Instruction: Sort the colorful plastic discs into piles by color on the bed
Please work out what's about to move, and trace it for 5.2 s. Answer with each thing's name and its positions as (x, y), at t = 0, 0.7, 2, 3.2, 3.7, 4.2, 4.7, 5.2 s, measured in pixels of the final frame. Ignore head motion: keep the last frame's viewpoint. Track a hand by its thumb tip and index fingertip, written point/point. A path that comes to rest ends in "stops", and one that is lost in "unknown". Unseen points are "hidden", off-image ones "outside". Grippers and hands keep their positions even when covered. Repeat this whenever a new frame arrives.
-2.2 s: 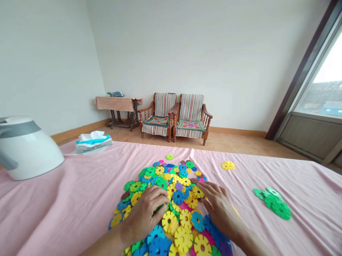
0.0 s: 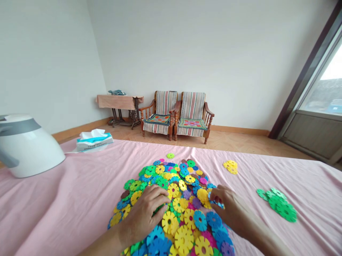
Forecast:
yellow plastic disc: (203, 196) (206, 194) (234, 172) hidden hidden hidden hidden hidden
yellow plastic disc: hidden (196, 196) (196, 196) (223, 171) (228, 172) (233, 174) hidden hidden
yellow plastic disc: (182, 186) (182, 186) (182, 186) (182, 186) (182, 186) (182, 186) (209, 171) (234, 170)
right hand: (216, 201)/(213, 203) (212, 203)/(205, 195) (238, 180)/(239, 179) (226, 171)/(225, 174) unknown

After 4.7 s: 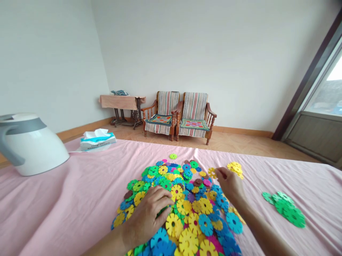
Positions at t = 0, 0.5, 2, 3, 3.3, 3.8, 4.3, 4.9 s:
yellow plastic disc: (213, 173) (238, 172) hidden hidden hidden hidden hidden hidden
yellow plastic disc: (206, 206) (206, 206) (238, 172) hidden hidden hidden hidden hidden
yellow plastic disc: hidden hidden (206, 201) (230, 181) (243, 173) (242, 176) (242, 176) hidden
yellow plastic disc: (177, 192) (177, 192) (177, 192) (177, 192) (177, 192) (177, 192) (193, 186) (243, 178)
right hand: (216, 170)/(213, 175) (239, 173)/(238, 171) (239, 174)/(238, 173) (229, 179)/(231, 185) (244, 176)/(244, 178) (184, 194)/(178, 186) (196, 185)/(197, 187) (229, 182)/(227, 181)

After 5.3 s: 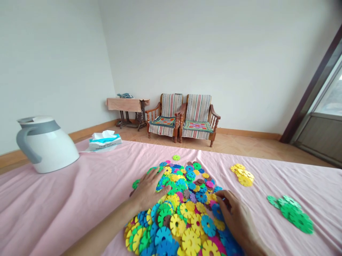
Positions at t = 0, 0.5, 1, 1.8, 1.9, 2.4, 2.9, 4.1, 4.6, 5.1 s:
lime green plastic disc: hidden hidden hidden (178, 214) (178, 214) (178, 214) (178, 214) (180, 156) stops
left hand: (169, 188)/(165, 169) (201, 218)/(198, 189) (194, 196)/(202, 197) (179, 162)/(178, 163) (178, 158)/(176, 155) (178, 162)/(177, 163) (181, 229)/(178, 210) (181, 158)/(180, 157) (179, 228)/(181, 211) (178, 225)/(181, 215)
right hand: (217, 197)/(214, 197) (216, 201)/(212, 195) (207, 214)/(200, 199) (206, 213)/(199, 199) (206, 213)/(199, 199) (206, 212)/(199, 198) (205, 212)/(199, 199) (206, 212)/(199, 198) (211, 207)/(205, 196) (211, 208)/(205, 196)

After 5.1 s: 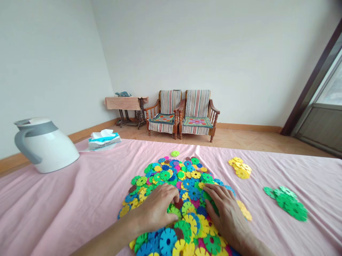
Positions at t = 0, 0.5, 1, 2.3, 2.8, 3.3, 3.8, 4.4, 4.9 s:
lime green plastic disc: (174, 211) (175, 193) (175, 194) (175, 153) stops
lime green plastic disc: hidden hidden hidden (177, 196) (177, 196) (177, 196) (177, 196) (178, 190) (177, 178)
left hand: (175, 217)/(178, 208) (175, 191)/(176, 190) (176, 205)/(179, 194) (174, 150)/(171, 148) (179, 156)/(180, 153) (180, 153)/(180, 149) (182, 166)/(182, 165) (180, 201)/(183, 189) (180, 189)/(179, 176)
right hand: (207, 201)/(201, 189) (191, 225)/(182, 205) (222, 195)/(212, 186) (227, 184)/(224, 181) stops

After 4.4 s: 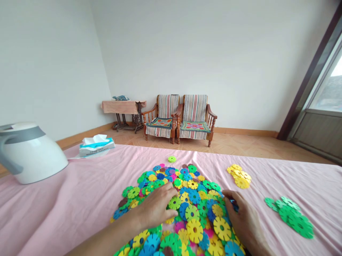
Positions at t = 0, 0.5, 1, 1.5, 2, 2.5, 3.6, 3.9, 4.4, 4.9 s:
lime green plastic disc: (174, 203) (173, 189) (173, 156) (174, 158) (174, 159) (172, 158) hidden hidden hidden hidden
lime green plastic disc: (192, 214) (192, 214) (192, 214) (192, 214) (192, 214) (193, 216) (173, 156) stops
lime green plastic disc: hidden hidden hidden hidden hidden hidden hidden hidden (210, 197) (204, 204)
left hand: (176, 216)/(179, 202) (176, 202)/(175, 186) (174, 155)/(173, 152) (176, 158)/(175, 155) (179, 158)/(179, 154) (188, 231)/(204, 217) (175, 155)/(174, 152) (177, 155)/(176, 152) (215, 216)/(217, 200) (197, 200)/(202, 201)
right hand: (225, 198)/(222, 194) (225, 197)/(222, 194) (224, 196)/(221, 194) (224, 197)/(221, 195) (224, 196)/(220, 195) (232, 194)/(228, 192) (234, 193)/(231, 191) (234, 193)/(232, 190) (240, 192)/(237, 190) (238, 192)/(235, 191)

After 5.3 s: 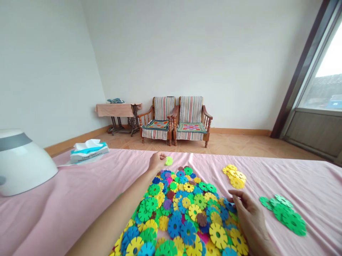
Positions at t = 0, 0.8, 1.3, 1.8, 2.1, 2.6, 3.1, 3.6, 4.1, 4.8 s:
lime green plastic disc: (200, 202) (200, 202) (200, 202) (192, 189) (168, 159) (167, 160) (170, 159) stops
left hand: (170, 156)/(168, 155) (181, 163)/(180, 164) (205, 216)/(203, 200) (194, 197)/(195, 193) (171, 155)/(170, 153) (165, 156)/(163, 155) (170, 159)/(168, 155) unknown
right hand: (232, 195)/(229, 193) (231, 195)/(228, 193) (230, 195)/(228, 193) (230, 195)/(227, 192) (230, 195)/(227, 193) (229, 194)/(227, 192) (228, 195)/(226, 193) (228, 194)/(226, 192) (245, 189)/(239, 189) (253, 192)/(246, 190)

